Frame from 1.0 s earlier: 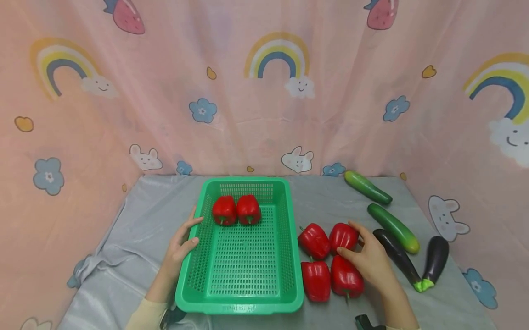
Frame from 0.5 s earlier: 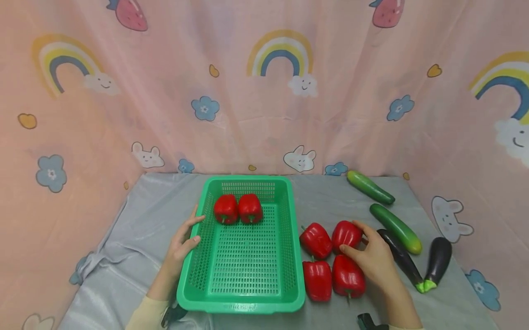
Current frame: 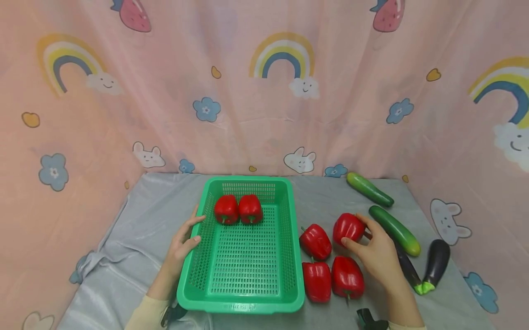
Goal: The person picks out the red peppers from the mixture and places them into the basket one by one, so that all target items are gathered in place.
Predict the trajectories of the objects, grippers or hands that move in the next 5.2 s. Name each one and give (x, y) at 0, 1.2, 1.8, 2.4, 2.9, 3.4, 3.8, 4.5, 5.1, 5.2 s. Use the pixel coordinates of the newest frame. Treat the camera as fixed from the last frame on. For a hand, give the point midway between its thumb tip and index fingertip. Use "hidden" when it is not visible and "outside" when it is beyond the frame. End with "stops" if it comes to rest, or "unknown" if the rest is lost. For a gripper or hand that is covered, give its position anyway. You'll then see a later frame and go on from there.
red bell pepper: (349, 230) (306, 203) (265, 191) (228, 202) (224, 210) (221, 224) (221, 230) (223, 234) stops
right hand: (356, 226) (314, 201) (271, 191) (235, 200) (230, 207) (229, 220) (228, 225) (228, 231) stops

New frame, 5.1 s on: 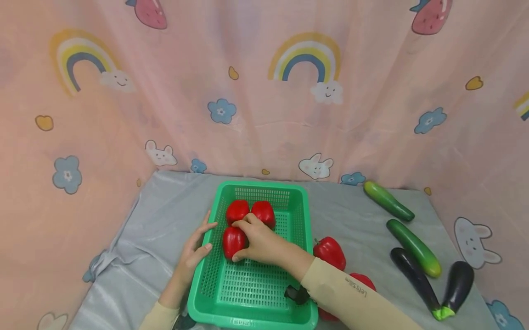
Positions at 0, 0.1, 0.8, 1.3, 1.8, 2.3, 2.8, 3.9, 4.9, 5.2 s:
right hand: (239, 241) (240, 241) (239, 228) (246, 218) (273, 215) (300, 225) (320, 238) (334, 250) stops

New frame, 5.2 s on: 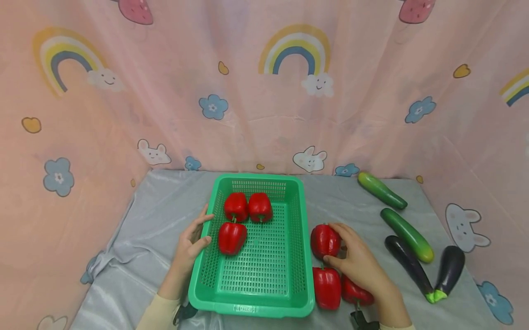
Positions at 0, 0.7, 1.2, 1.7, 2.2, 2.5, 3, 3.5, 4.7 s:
red bell pepper: (326, 242) (324, 238) (324, 233) (325, 231) (325, 228) (325, 226) (321, 224) (314, 222) (295, 221)
right hand: (332, 239) (329, 236) (331, 232) (331, 229) (331, 226) (331, 225) (327, 223) (319, 221) (300, 219)

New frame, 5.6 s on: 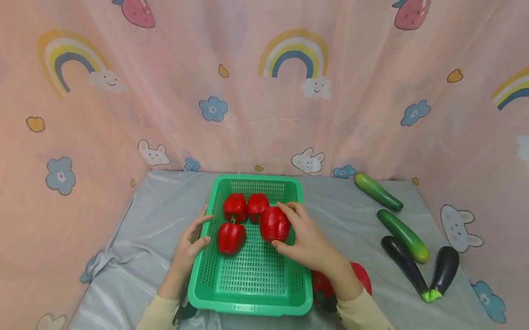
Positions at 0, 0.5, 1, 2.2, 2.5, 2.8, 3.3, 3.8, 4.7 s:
red bell pepper: (274, 225) (267, 229) (263, 231) (256, 233) (256, 235) stops
right hand: (282, 222) (274, 227) (269, 228) (262, 232) stops

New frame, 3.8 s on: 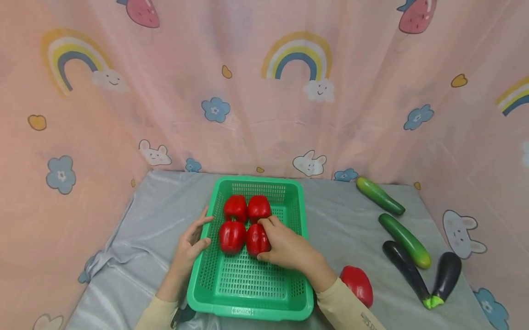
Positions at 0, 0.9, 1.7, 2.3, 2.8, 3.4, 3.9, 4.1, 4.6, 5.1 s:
right hand: (264, 239) (264, 237) (264, 235) (266, 230) (270, 228) (275, 230) (285, 230) (289, 231) (299, 237) (312, 245)

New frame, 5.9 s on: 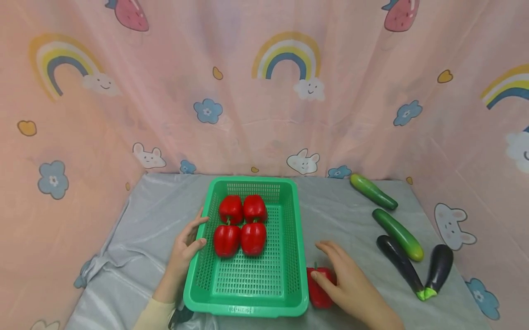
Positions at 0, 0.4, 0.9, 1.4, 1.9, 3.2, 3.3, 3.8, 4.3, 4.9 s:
red bell pepper: (320, 288) (320, 288) (320, 288) (320, 285) (321, 286) (321, 276) (320, 274) (320, 266) (319, 261) (318, 254)
right hand: (318, 257) (318, 269) (317, 281) (317, 285) (316, 288) (317, 273) (318, 270) (319, 261) (317, 258) (315, 251)

